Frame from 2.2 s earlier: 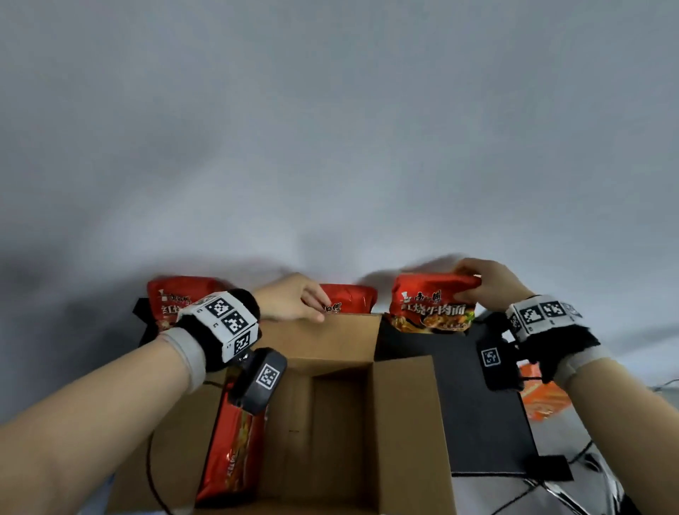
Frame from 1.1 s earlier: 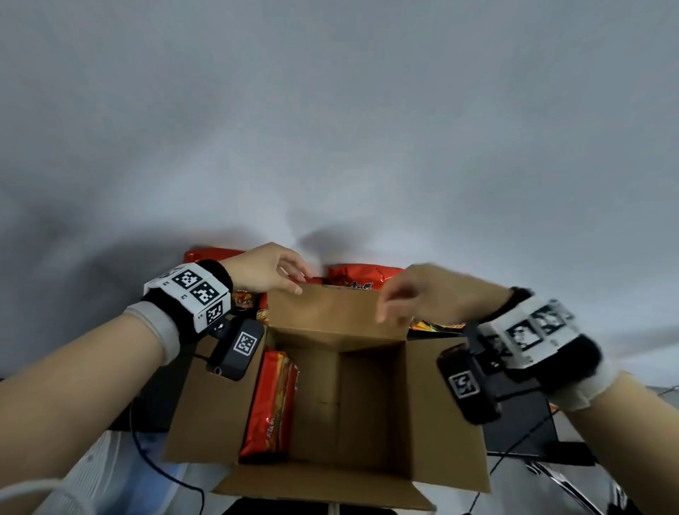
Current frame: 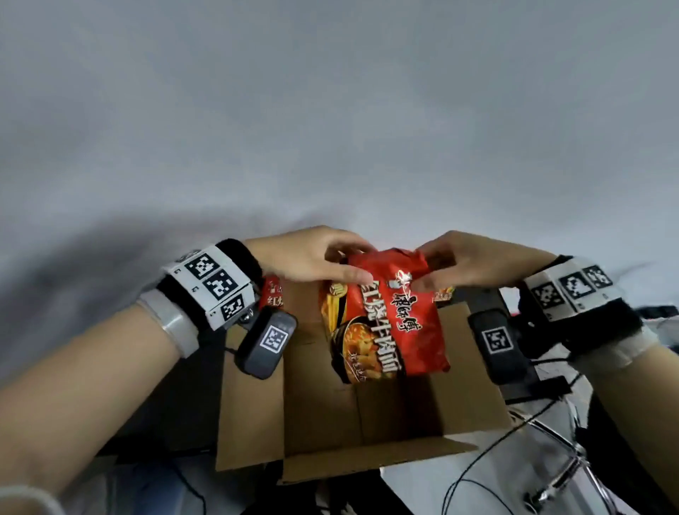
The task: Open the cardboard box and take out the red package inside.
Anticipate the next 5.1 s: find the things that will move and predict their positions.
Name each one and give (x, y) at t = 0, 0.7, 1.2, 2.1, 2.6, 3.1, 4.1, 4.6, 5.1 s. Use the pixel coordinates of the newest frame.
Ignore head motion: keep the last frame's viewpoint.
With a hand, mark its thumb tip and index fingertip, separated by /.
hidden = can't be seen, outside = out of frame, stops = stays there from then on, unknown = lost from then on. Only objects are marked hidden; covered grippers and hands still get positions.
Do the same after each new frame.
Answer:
red noodle package: (219, 277) (219, 277) (219, 277) (219, 277) (214, 286) (219, 289) (213, 288) (212, 289) (206, 290)
red noodle package: (386, 315) (521, 257) (491, 272) (485, 270) stops
left hand: (370, 273)/(378, 257) (465, 251)/(462, 245) (385, 229)/(389, 229) (277, 239)/(278, 272) (207, 277)/(185, 281) (206, 289)/(187, 270) (187, 279)/(178, 278) (181, 279)/(177, 271) (177, 290)/(166, 273)
right hand: (406, 290)/(400, 290) (534, 259)/(533, 247) (501, 274)/(493, 251) (342, 245)/(342, 260) (291, 263)/(303, 275) (300, 299)/(309, 295) (311, 282)/(312, 275) (303, 273)/(314, 281) (309, 283)/(313, 279)

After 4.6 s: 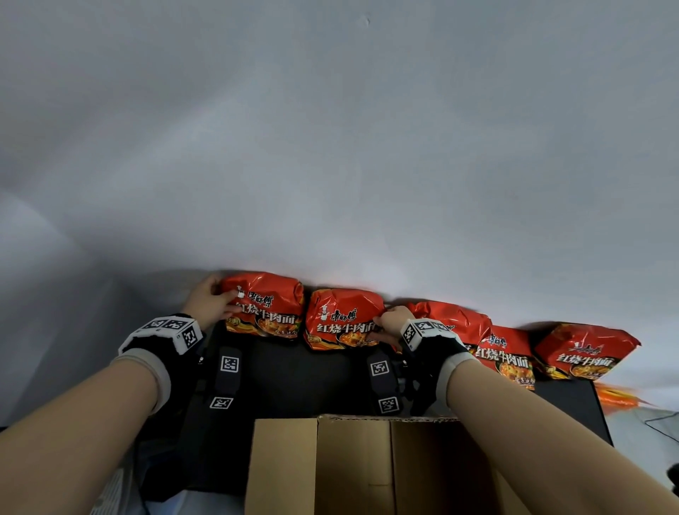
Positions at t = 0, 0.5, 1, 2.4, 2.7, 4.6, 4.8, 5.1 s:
cardboard box: (377, 469) (377, 469) (377, 469) (377, 469) (377, 469) (377, 469) (374, 478) (429, 490)
red noodle package: (454, 322) (454, 322) (454, 322) (442, 336) (452, 338) (445, 329) stops
red noodle package: (505, 356) (505, 356) (505, 356) (475, 355) (489, 352) (507, 342) (505, 341) (511, 341)
left hand: (234, 290)/(231, 278) (228, 303)/(219, 279) (295, 269)/(301, 282) (445, 334)/(434, 304) (459, 323)/(442, 317) unknown
right hand: (369, 312)/(376, 320) (373, 325)/(375, 317) (466, 285)/(463, 296) (504, 380)/(513, 380) (522, 378)/(533, 379) (534, 337)/(527, 316) (530, 335)/(525, 316) (536, 336)/(537, 315)

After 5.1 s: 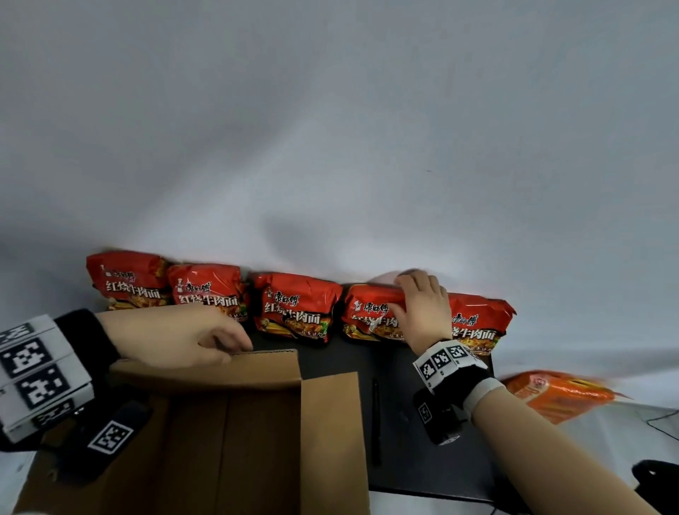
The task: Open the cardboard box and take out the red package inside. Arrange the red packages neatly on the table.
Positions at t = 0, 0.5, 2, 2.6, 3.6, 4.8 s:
cardboard box: (207, 441) (205, 432) (198, 414) (201, 411) (225, 388) (238, 392)
slim black pen-like cutter: (376, 422) (376, 422) (258, 368) (270, 373) (321, 278) (337, 283)
left hand: (236, 361)/(264, 353) (231, 327)/(251, 341) (154, 386)/(167, 393) outside/(118, 477) (107, 485)/(131, 460) (181, 391)/(165, 376)
right hand: (392, 304)/(397, 284) (377, 437)/(398, 438) (265, 373)/(256, 395) (276, 377)/(267, 397) (325, 283)/(312, 300) (339, 297)/(332, 324)

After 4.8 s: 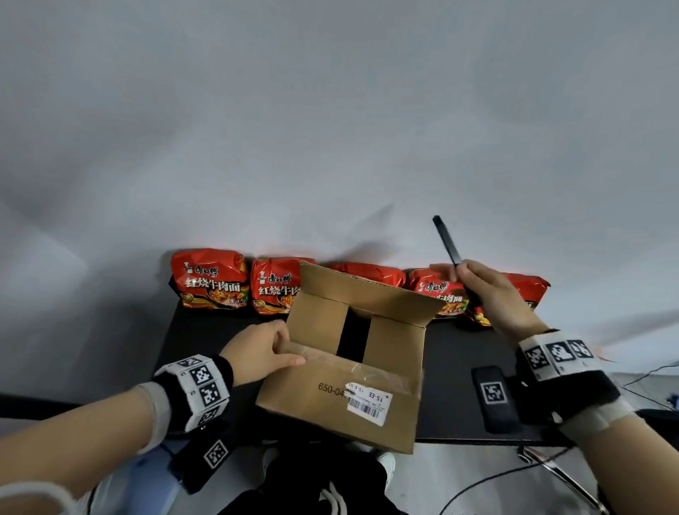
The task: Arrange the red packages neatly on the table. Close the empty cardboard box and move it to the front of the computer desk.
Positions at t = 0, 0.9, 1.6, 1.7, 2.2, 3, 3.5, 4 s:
cardboard box: (348, 361) (344, 382) hidden hidden hidden hidden hidden hidden
slim black pen-like cutter: (454, 255) (437, 363) outside hidden hidden hidden hidden hidden
left hand: (305, 361)/(284, 352) (306, 363)/(308, 329) unknown
right hand: (454, 267)/(452, 288) (398, 356)/(406, 369) outside unknown

